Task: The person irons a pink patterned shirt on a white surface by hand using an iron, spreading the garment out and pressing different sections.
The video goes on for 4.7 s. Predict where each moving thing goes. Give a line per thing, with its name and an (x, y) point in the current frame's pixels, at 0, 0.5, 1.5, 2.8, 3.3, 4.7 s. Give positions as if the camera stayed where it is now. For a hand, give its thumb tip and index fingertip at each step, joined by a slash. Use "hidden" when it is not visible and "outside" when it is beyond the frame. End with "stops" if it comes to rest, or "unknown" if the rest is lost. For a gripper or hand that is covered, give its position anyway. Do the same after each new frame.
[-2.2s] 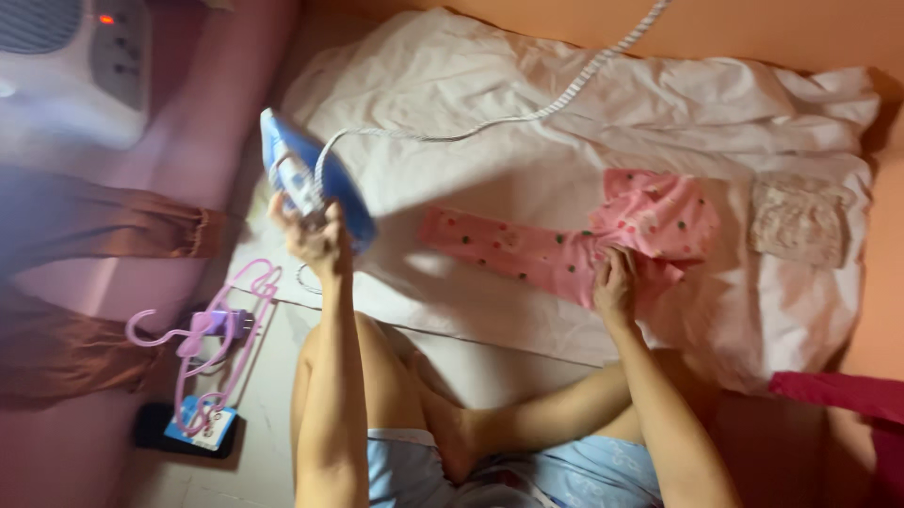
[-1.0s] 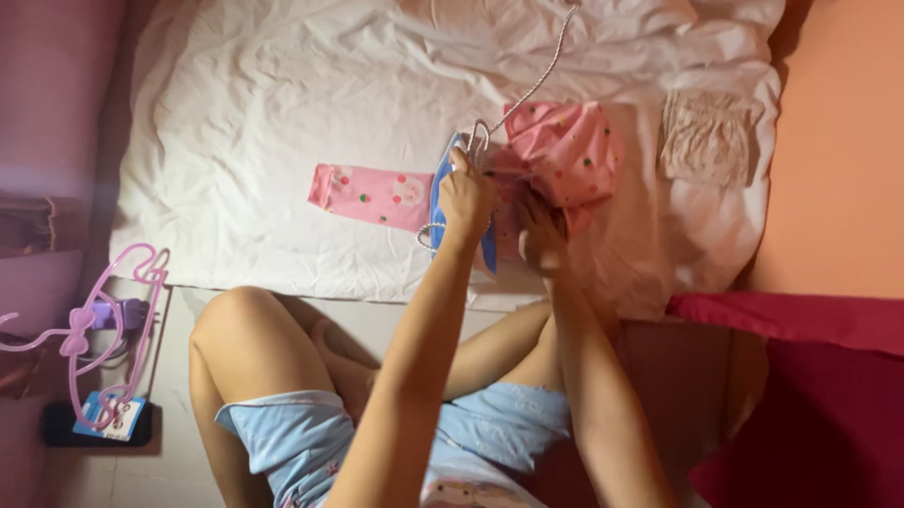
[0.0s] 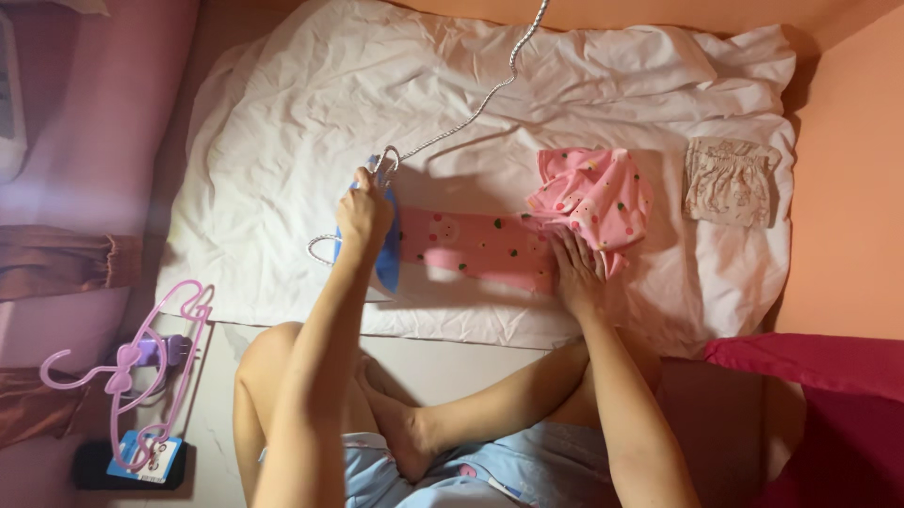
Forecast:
blue and white corded iron: (370, 237) (342, 225) (482, 231) (190, 178) (176, 215) hidden
pink patterned shirt: (554, 226) (554, 226) (554, 226) (554, 226) (558, 219) (626, 235)
left hand: (376, 190)/(365, 181) (357, 177)/(328, 161) (492, 204)/(477, 186) (220, 202)/(166, 210) (239, 230)/(145, 246) (491, 144)/(491, 137)
right hand: (563, 264)/(556, 234) (556, 259)/(555, 231) (553, 260)/(556, 228) (446, 231)/(458, 198) (483, 243)/(484, 216) (817, 253)/(868, 198)

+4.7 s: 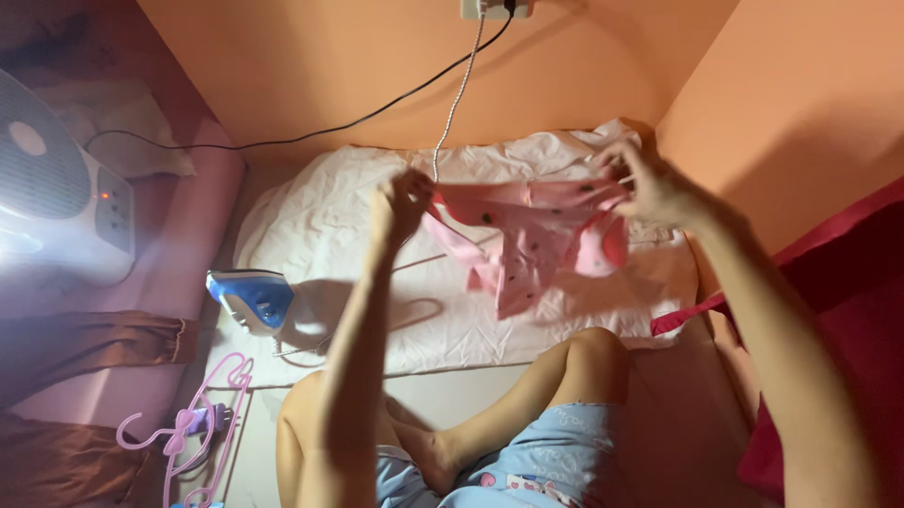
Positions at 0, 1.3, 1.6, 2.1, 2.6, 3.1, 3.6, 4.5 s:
pink patterned shirt: (530, 237) (435, 259) (433, 263) (422, 264) (414, 252) (499, 191) (596, 201) (502, 267)
left hand: (426, 186)/(426, 184) (405, 169)/(422, 160) (410, 175)/(425, 165) (405, 187)/(417, 174) (372, 175)/(381, 166) (304, 181)/(308, 164) (378, 224)/(374, 226) (367, 280)/(362, 277)
right hand: (606, 197)/(604, 160) (482, 183)/(469, 183) (475, 188)/(456, 199) (428, 233)/(414, 217) (466, 204)/(459, 176) (570, 123)/(576, 103) (743, 136)/(726, 122) (514, 229)/(519, 226)

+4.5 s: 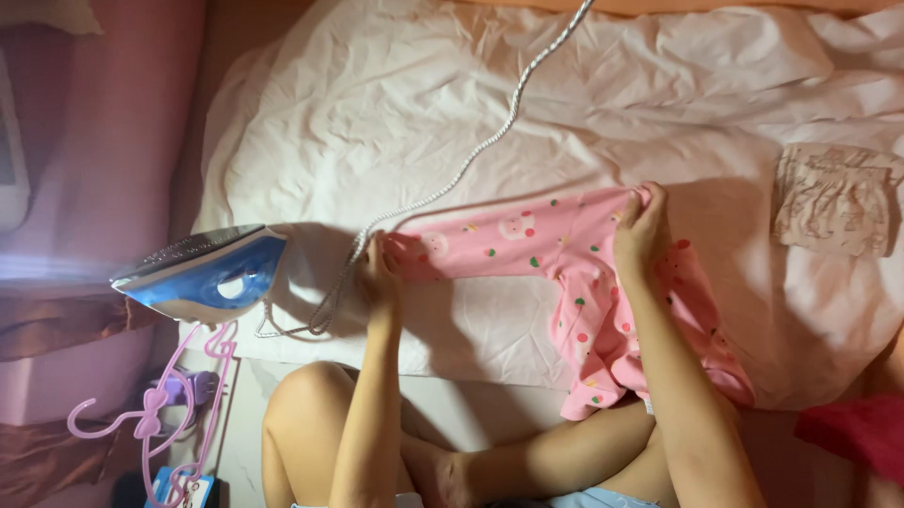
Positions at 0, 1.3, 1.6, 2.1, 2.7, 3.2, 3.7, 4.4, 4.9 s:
blue and white corded iron: (209, 277) (209, 277) (198, 291) (484, 308) (504, 292) (416, 292) (350, 298) (506, 265) (461, 285)
pink patterned shirt: (600, 275) (607, 316) stops
left hand: (391, 244)/(384, 235) (252, 322)/(213, 333) (205, 300)/(156, 315) (486, 284)/(480, 248) (542, 257)/(534, 222) (418, 264)/(414, 242) (341, 265)/(329, 243) (540, 237)/(532, 207) (482, 246)/(476, 213)
right hand: (634, 196)/(644, 189) (520, 251)/(541, 213) (549, 245)/(567, 220) (590, 258)/(604, 227) (587, 258)/(603, 222) (590, 265)/(608, 227) (592, 267)/(609, 230) (583, 270)/(593, 237) (580, 268)/(591, 236)

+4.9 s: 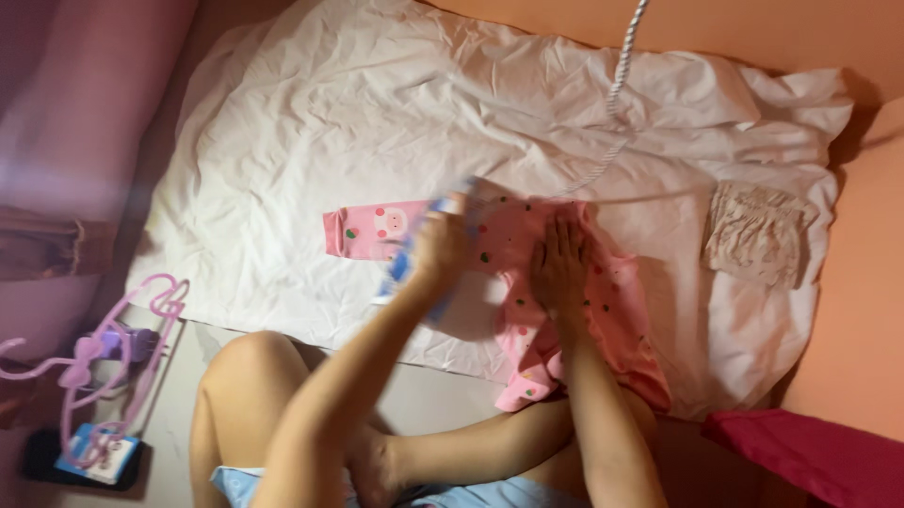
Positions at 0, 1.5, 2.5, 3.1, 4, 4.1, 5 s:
blue and white corded iron: (431, 254) (183, 222) stops
pink patterned shirt: (551, 289) (551, 289) (671, 328) (566, 286) (569, 266) (566, 266) (803, 274)
left hand: (454, 220)/(452, 188) (225, 237)/(125, 262) (556, 341)/(556, 320) (430, 210)/(428, 192) (436, 294)/(434, 287) (426, 291)/(428, 282) (665, 416)/(725, 411)
right hand: (541, 250)/(554, 222) (472, 204)/(473, 187) (805, 285)/(746, 250) (751, 192)/(755, 180) (430, 194)/(428, 184) (431, 191)/(435, 189) outside

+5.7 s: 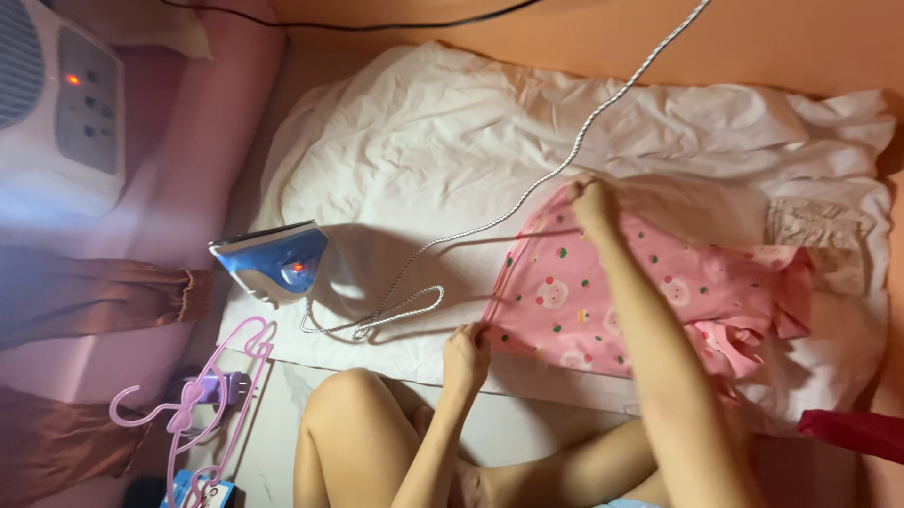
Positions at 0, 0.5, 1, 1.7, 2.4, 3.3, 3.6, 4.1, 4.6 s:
blue and white corded iron: (273, 262) (273, 262) (273, 262) (268, 261) (280, 252) (441, 267) (478, 278) (477, 252) (504, 234)
pink patterned shirt: (643, 289) (596, 302) (562, 291) (580, 294) (568, 283) (572, 295) (582, 309) (577, 305) (573, 300)
left hand: (482, 335)/(487, 323) (443, 350)/(443, 339) (315, 352)/(288, 355) (299, 279)/(253, 274) (342, 315)/(258, 269) (446, 248)/(434, 223) (493, 244)/(478, 229) (496, 232)/(478, 206) (520, 252)/(530, 223)
right hand: (575, 189)/(574, 193) (502, 184)/(501, 179) (612, 221)/(626, 205) (647, 238)/(682, 231) (298, 283)/(312, 252) (673, 248)/(705, 244) (678, 237)/(687, 248) (688, 228)/(692, 226) (681, 267)/(694, 272)

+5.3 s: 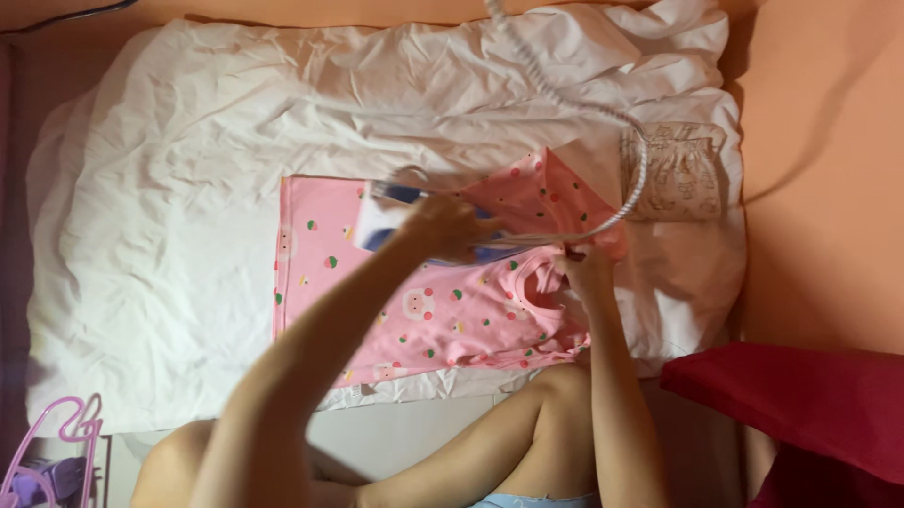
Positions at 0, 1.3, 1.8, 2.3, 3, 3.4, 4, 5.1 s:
blue and white corded iron: (441, 226) (315, 262) (403, 266) (487, 254) (270, 269) (127, 295) (97, 281) (59, 280)
pink patterned shirt: (438, 282) (448, 273) (458, 278) (446, 269) (443, 268) (440, 272) (438, 258) (438, 224)
left hand: (474, 253)/(497, 229) (337, 273)/(346, 246) (436, 276)/(440, 249) (561, 261)/(543, 233) (283, 240)/(257, 212) (124, 287)/(72, 267) (94, 293)/(34, 278) (53, 287)/outside
right hand: (555, 255)/(561, 255) (531, 278)/(566, 267) (538, 298)/(568, 287) (547, 305)/(573, 298) (546, 304)/(589, 275) (387, 242)/(404, 200) (498, 155)/(512, 151) (299, 344)/(310, 332)

